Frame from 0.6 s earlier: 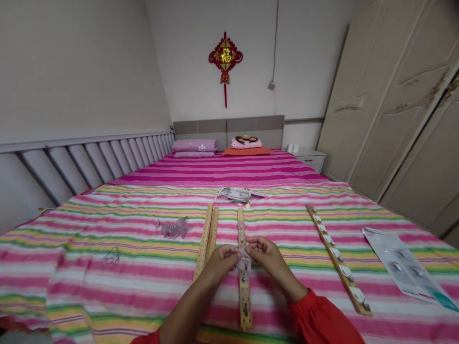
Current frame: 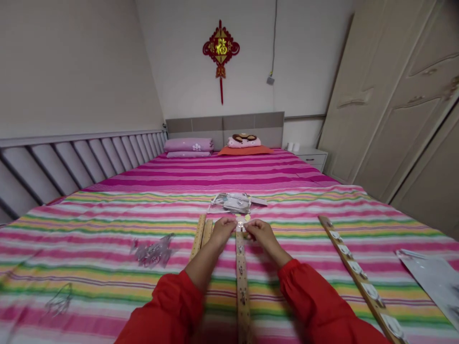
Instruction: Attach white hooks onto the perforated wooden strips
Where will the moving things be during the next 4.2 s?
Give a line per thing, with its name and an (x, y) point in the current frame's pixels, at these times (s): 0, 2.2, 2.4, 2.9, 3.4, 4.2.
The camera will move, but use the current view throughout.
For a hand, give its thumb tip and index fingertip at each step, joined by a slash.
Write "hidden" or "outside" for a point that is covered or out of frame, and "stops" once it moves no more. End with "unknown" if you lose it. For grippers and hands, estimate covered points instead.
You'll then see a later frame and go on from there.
wooden strip with a row of clear hooks: (242, 280) (242, 280) (242, 280) (242, 280) (242, 288) (281, 298)
clear adhesive hook: (240, 225) (239, 229) (239, 229) (239, 229) (239, 233) (259, 227)
right hand: (243, 223)/(247, 227) (247, 229)/(249, 236) (251, 245)/(253, 250) outside outside outside

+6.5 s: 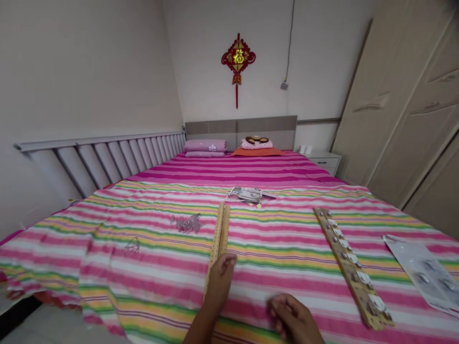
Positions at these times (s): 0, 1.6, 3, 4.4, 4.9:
perforated wooden strip: (224, 241) hidden (250, 249) stops
clear adhesive hook: hidden hidden (201, 239) (201, 247) (198, 259)
left hand: (233, 259)/(235, 257) (212, 265)/(213, 257) (201, 245)/(203, 246) (195, 258)/(200, 255) (192, 272)/(197, 269)

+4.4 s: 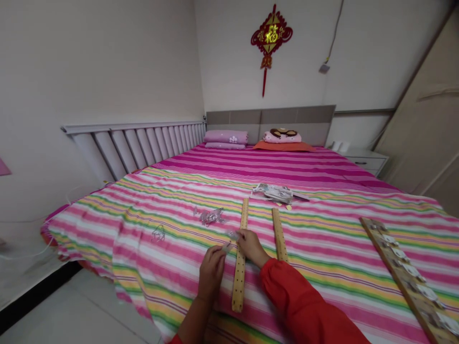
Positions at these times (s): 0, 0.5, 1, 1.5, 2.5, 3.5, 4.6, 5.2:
clear adhesive hook: (227, 246) (227, 260) (279, 299) (327, 343) (306, 312) (293, 307) stops
left hand: (221, 257)/(226, 254) (220, 274)/(226, 271) (263, 302)/(270, 308) (301, 340)/outside (300, 298)/(289, 301) (285, 294)/(280, 296) (280, 286)/(276, 285) (273, 263)/(268, 272)
right hand: (239, 237)/(233, 238) (247, 252)/(243, 251) (303, 289)/(294, 296) (330, 323)/(321, 327) (309, 301)/(313, 313) (300, 301)/(302, 308) (295, 310)/(299, 301) (304, 296)/(306, 306)

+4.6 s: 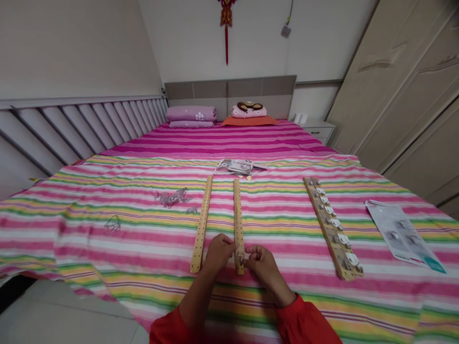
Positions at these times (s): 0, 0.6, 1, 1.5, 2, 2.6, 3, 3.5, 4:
clear adhesive hook: (192, 210) (192, 210) (192, 210) (188, 210) (219, 242) (240, 253) (241, 233) stops
left hand: (235, 245)/(231, 245) (225, 228)/(222, 237) (186, 215)/(188, 210) (187, 212)/(187, 213) (220, 248)/(216, 247) (240, 258)/(236, 254) (237, 233)/(236, 234) (236, 229)/(235, 229) (234, 231)/(234, 232)
right hand: (244, 259)/(248, 252) (249, 247)/(252, 254) (250, 247)/(253, 255) (251, 247)/(253, 256) (246, 250)/(247, 256) (246, 252)/(249, 259) (246, 234)/(249, 240) stops

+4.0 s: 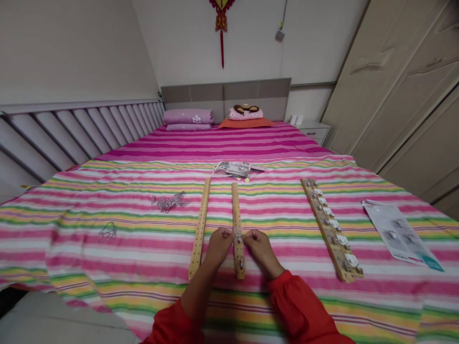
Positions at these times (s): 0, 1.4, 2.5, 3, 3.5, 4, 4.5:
clear adhesive hook: hidden hidden hidden (174, 201) (178, 208) (184, 218) (224, 248)
left hand: (233, 235)/(233, 236) (235, 227)/(230, 234) (181, 203)/(181, 200) (179, 203)/(179, 204) unknown
right hand: (244, 236)/(247, 241) (243, 235)/(247, 241) (245, 229)/(245, 238) (245, 228)/(246, 239) (245, 228)/(246, 239) (246, 229)/(247, 239) (239, 247)/(238, 245)

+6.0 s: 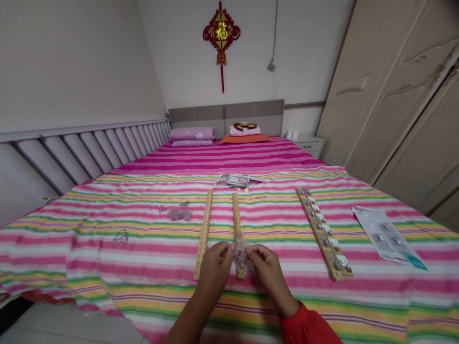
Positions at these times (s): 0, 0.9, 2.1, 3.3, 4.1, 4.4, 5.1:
clear adhesive hook: (240, 250) (238, 223) stops
left hand: (235, 247)/(236, 255) (235, 221)/(234, 223) unknown
right hand: (245, 248)/(246, 255) (242, 221)/(245, 225) (241, 222)/(244, 225) (242, 220)/(244, 228) stops

